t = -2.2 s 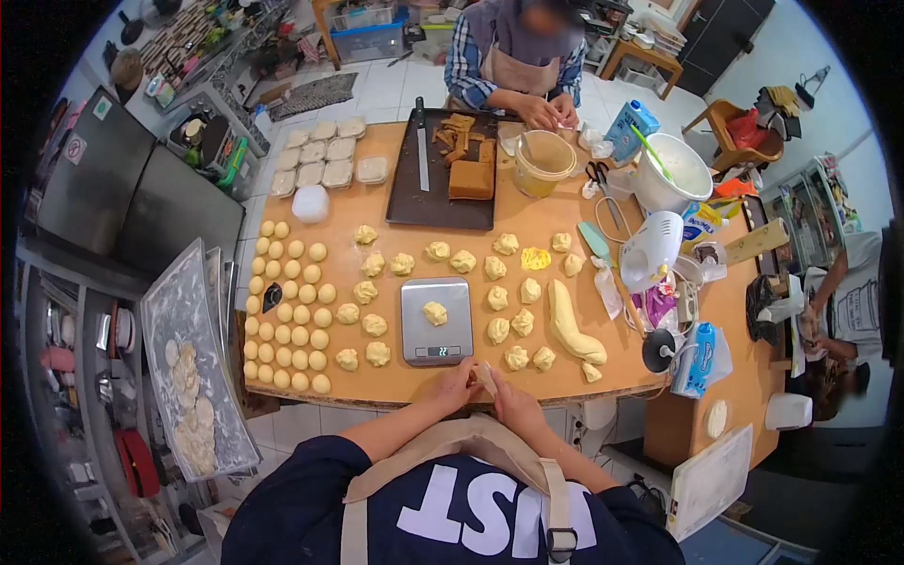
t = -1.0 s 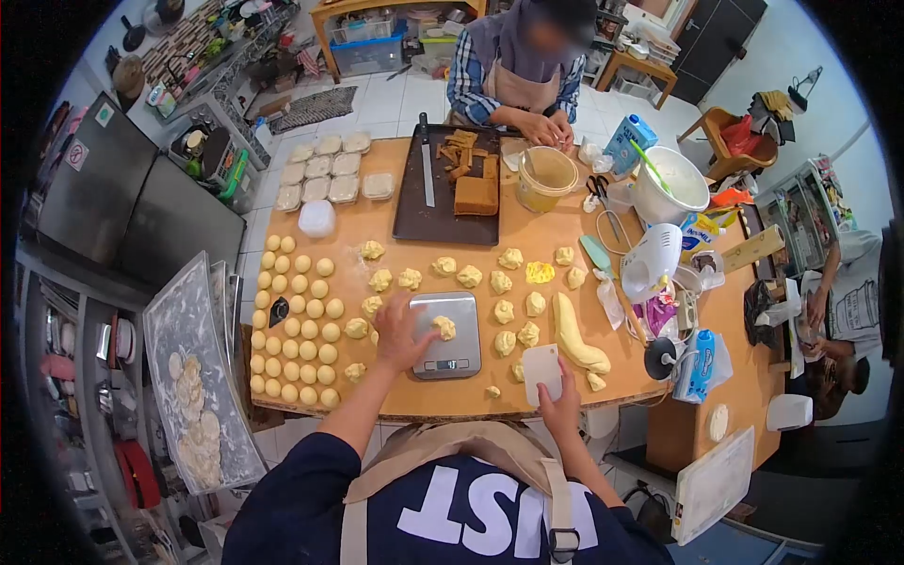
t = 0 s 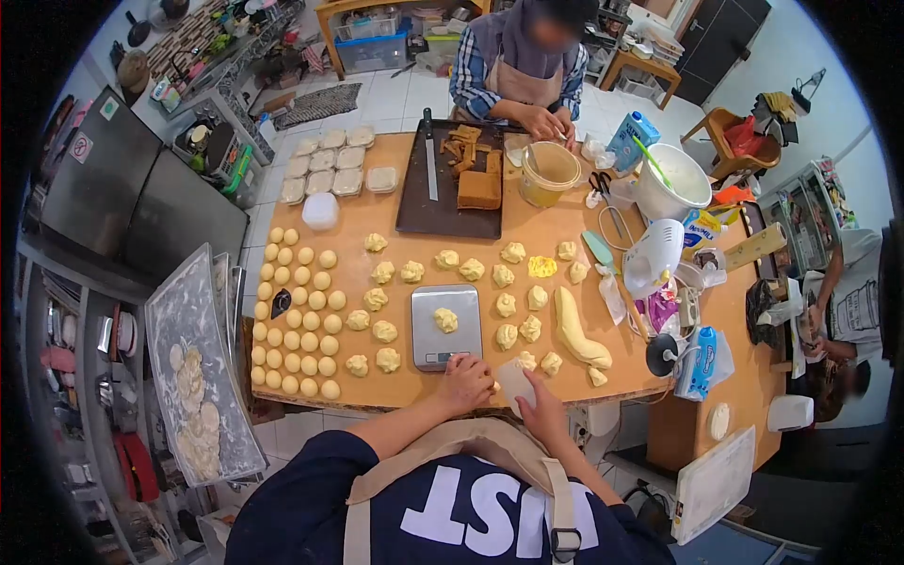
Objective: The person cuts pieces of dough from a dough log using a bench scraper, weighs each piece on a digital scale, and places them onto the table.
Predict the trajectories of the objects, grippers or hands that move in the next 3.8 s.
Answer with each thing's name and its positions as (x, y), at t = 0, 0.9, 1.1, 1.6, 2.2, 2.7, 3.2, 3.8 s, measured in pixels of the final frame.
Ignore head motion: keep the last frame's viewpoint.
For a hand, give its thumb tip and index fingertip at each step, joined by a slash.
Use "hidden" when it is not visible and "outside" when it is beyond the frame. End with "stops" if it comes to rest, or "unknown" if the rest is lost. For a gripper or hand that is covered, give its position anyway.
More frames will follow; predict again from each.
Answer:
white plastic bench scraper: (514, 383) (478, 386) (509, 368) (529, 371) (532, 367) (547, 356) (601, 342) (629, 350)
left hand: (490, 392)/(489, 386) (467, 396)/(465, 392) (452, 375)/(446, 371) (449, 334)/(441, 326) (424, 315)/(414, 300) (441, 321)/(436, 311) (440, 291)/(431, 292) (573, 293)/(545, 265)
right hand: (519, 399)/(527, 369) (490, 399)/(486, 371) (514, 381)/(525, 353) (532, 383)/(546, 356) (536, 379)/(550, 353) (551, 368)/(563, 341) (605, 354)/(615, 327) (634, 361)/(643, 335)

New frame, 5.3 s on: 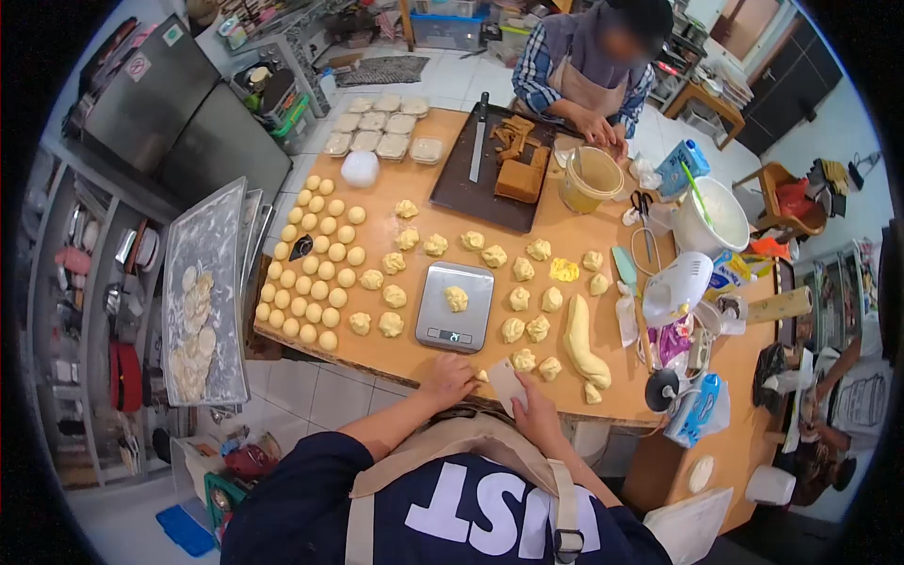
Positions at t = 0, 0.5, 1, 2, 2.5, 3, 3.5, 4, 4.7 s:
white plastic bench scraper: (506, 384) (484, 383) (523, 388) (535, 395) (538, 395) (541, 396) (535, 383) (551, 393) (538, 387)
lumpy yellow dough piece: (455, 298) (455, 298) (455, 298) (455, 298) (458, 299) (455, 300) (455, 300) (459, 300) (405, 302)
left hand: (479, 385)/(474, 377) (470, 381)/(467, 377) (454, 319)/(450, 308) (432, 284)/(426, 285) (460, 309)/(460, 285) (451, 281)/(449, 257) (446, 305)/(452, 271) (459, 305)/(463, 296) (412, 306)/(410, 291)
right hand: (514, 401)/(520, 371) (489, 406)/(497, 379) (520, 401)/(542, 378) (535, 408)/(557, 387) (536, 410)/(560, 387) (539, 411)/(562, 389) (536, 397)/(557, 374) (550, 407)/(574, 388) (538, 400)/(558, 379)

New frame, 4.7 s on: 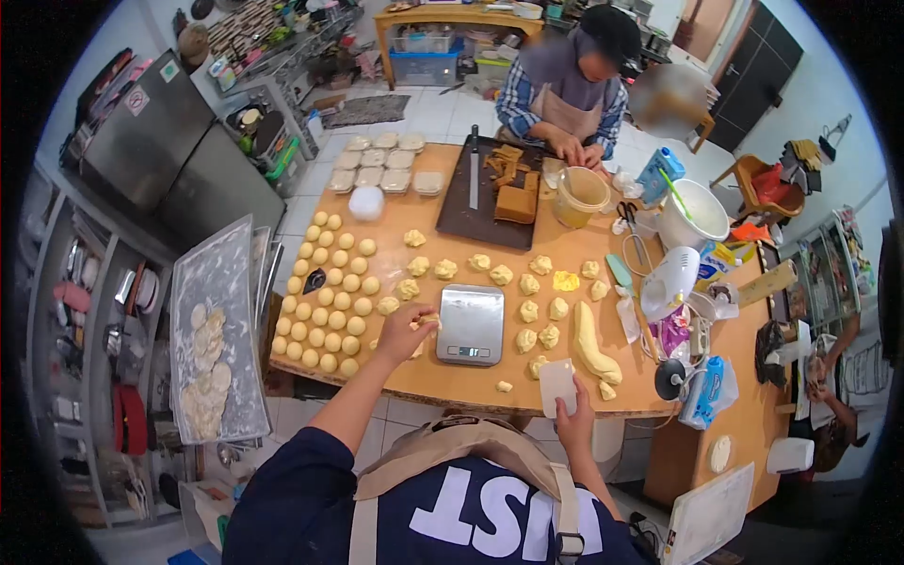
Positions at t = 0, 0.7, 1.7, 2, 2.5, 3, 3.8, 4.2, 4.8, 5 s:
white plastic bench scraper: (558, 387) (488, 329) (479, 329) (474, 327) (454, 347) (549, 354) (600, 404) (543, 390) (598, 387) (628, 390)
lumpy yellow dough piece: (428, 321) (397, 367) (413, 348) (407, 348) (418, 342) (408, 312) (400, 272) (397, 255) stops
left hand: (434, 324)/(431, 310) (403, 373)/(395, 350) (418, 353)/(406, 338) (411, 354)/(399, 340) (424, 343)/(411, 330) (416, 317)/(405, 298) (409, 251)/(400, 234) (484, 385)/(494, 360) (513, 384)/(511, 369) (522, 391)/(523, 373)
right hand: (559, 399)/(576, 377) (499, 340)/(500, 313) (491, 335)/(492, 309) (487, 337)/(486, 311) (463, 354)/(465, 326) (554, 367)/(568, 342) (597, 421)/(617, 408) (549, 405)/(558, 378) (597, 400)/(615, 379) (634, 409)/(639, 397)

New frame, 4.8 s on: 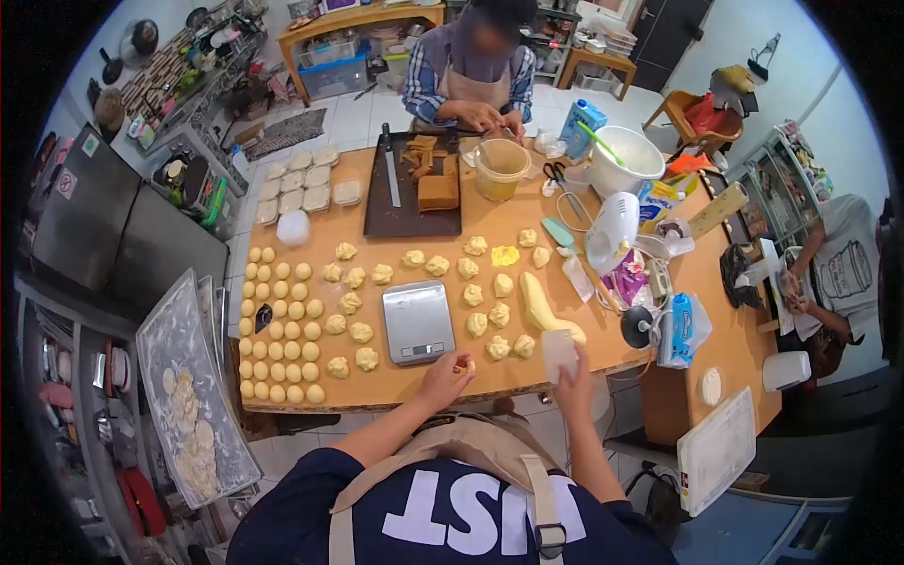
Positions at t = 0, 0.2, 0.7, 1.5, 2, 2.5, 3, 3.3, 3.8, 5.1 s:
white plastic bench scraper: (559, 355) (593, 349) (576, 343) (570, 351) (564, 345) (555, 362) (525, 367) (510, 364) (477, 366) (578, 340)
small dough scrap: (469, 366) (480, 367) (516, 374) hidden hidden hidden hidden hidden hidden hidden
lumpy yellow dough piece: (573, 355) (573, 355) (573, 354) (540, 368) (544, 367) (521, 370) (505, 375) (475, 371) (451, 371) (424, 313)
left hand: (472, 372)/(467, 357) (483, 376)/(480, 358) (520, 380)/(513, 365) (544, 372)/(534, 361) (548, 378)/(540, 356) (512, 378)/(508, 367) (509, 382)/(503, 367) (471, 377)/(461, 368) (449, 377)/(442, 360) (540, 381)/(538, 365)
right hand: (562, 367)/(575, 342) (604, 367)/(606, 354) (592, 351)/(590, 343) (578, 365)/(580, 344) (581, 352)/(566, 326) (566, 370)/(560, 341) (536, 374)/(525, 346) (521, 371)/(512, 339) (488, 376)/(482, 345) (593, 333)/(586, 332)

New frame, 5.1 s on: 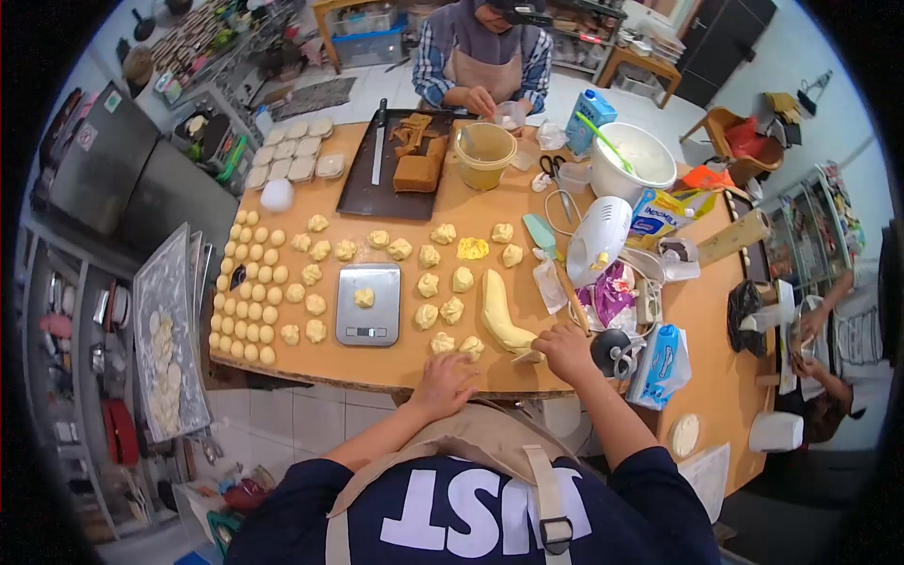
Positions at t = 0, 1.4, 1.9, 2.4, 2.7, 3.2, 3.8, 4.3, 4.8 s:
white plastic bench scraper: (530, 355) (532, 343) (522, 366) (509, 357) (511, 363) (509, 374) (404, 311) (363, 287) (414, 275)
lumpy yellow dough piece: (364, 297) (369, 291) (356, 293) (356, 293) (356, 294) (363, 295) (361, 297) (359, 304) (318, 265)
left hand: (474, 391)/(476, 373) (375, 305)/(370, 285) (317, 267)/(312, 262) (341, 299)/(340, 287) (357, 308)/(355, 283) (364, 294)/(363, 283) (359, 320)/(354, 288) (358, 323)/(349, 293) (312, 272)/(303, 254)
right hand: (548, 350)/(540, 348) (523, 353)/(535, 340) (508, 375)/(527, 362) (496, 365)/(516, 353) (497, 370)/(520, 359) (496, 381)/(519, 370) (411, 325)/(420, 286) (375, 306)/(376, 268) (409, 288)/(436, 260)

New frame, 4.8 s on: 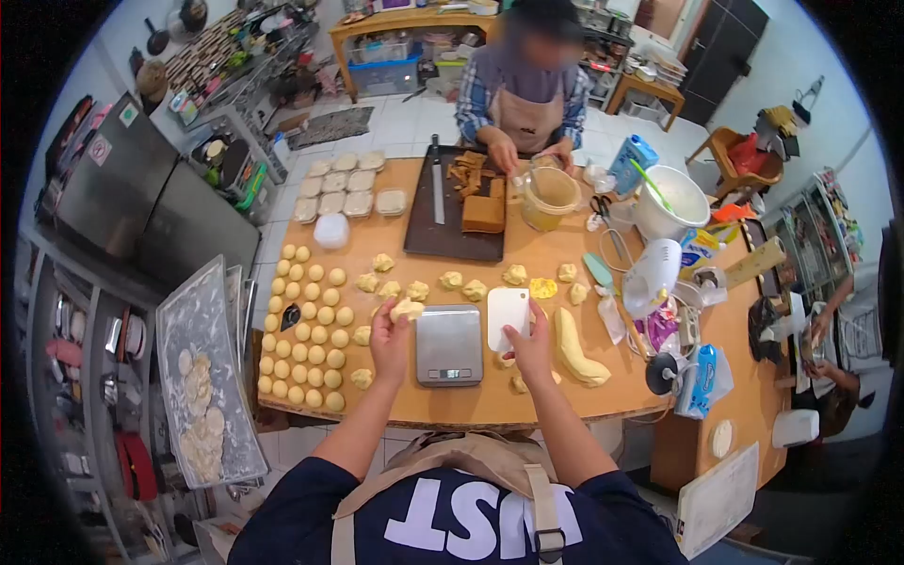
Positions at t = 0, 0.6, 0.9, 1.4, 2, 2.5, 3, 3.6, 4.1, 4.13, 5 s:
white plastic bench scraper: (507, 318) (626, 408) (642, 422) (656, 431) (637, 384) (609, 388) (595, 383) (585, 393) (570, 404) (569, 403) (612, 394)
lumpy yellow dough piece: (407, 309) (549, 355) (624, 384) stops
lumpy yellow dough piece: hidden hidden hidden hidden hidden hidden hidden (563, 402) (524, 385) (521, 383) (443, 345)
left hand: (405, 317)/(390, 298) (556, 360)/(553, 338) (627, 393)/(631, 376) (639, 396)/(653, 372) (595, 393)/(601, 382) (584, 397)/(589, 384) (587, 383)/(576, 381) (567, 410)/(560, 397) (560, 422)/(562, 411) (560, 422)/(562, 411) (453, 349)/(437, 335)
right hand: (504, 331)/(526, 302) (622, 419)/(642, 394) (640, 434)/(658, 409) (656, 439)/(671, 418) (639, 398)/(648, 380) (612, 397)/(617, 375) (594, 398)/(597, 380) (600, 404)/(595, 380) (591, 415)/(575, 394) (590, 415)/(574, 394) (623, 408)/(622, 384)

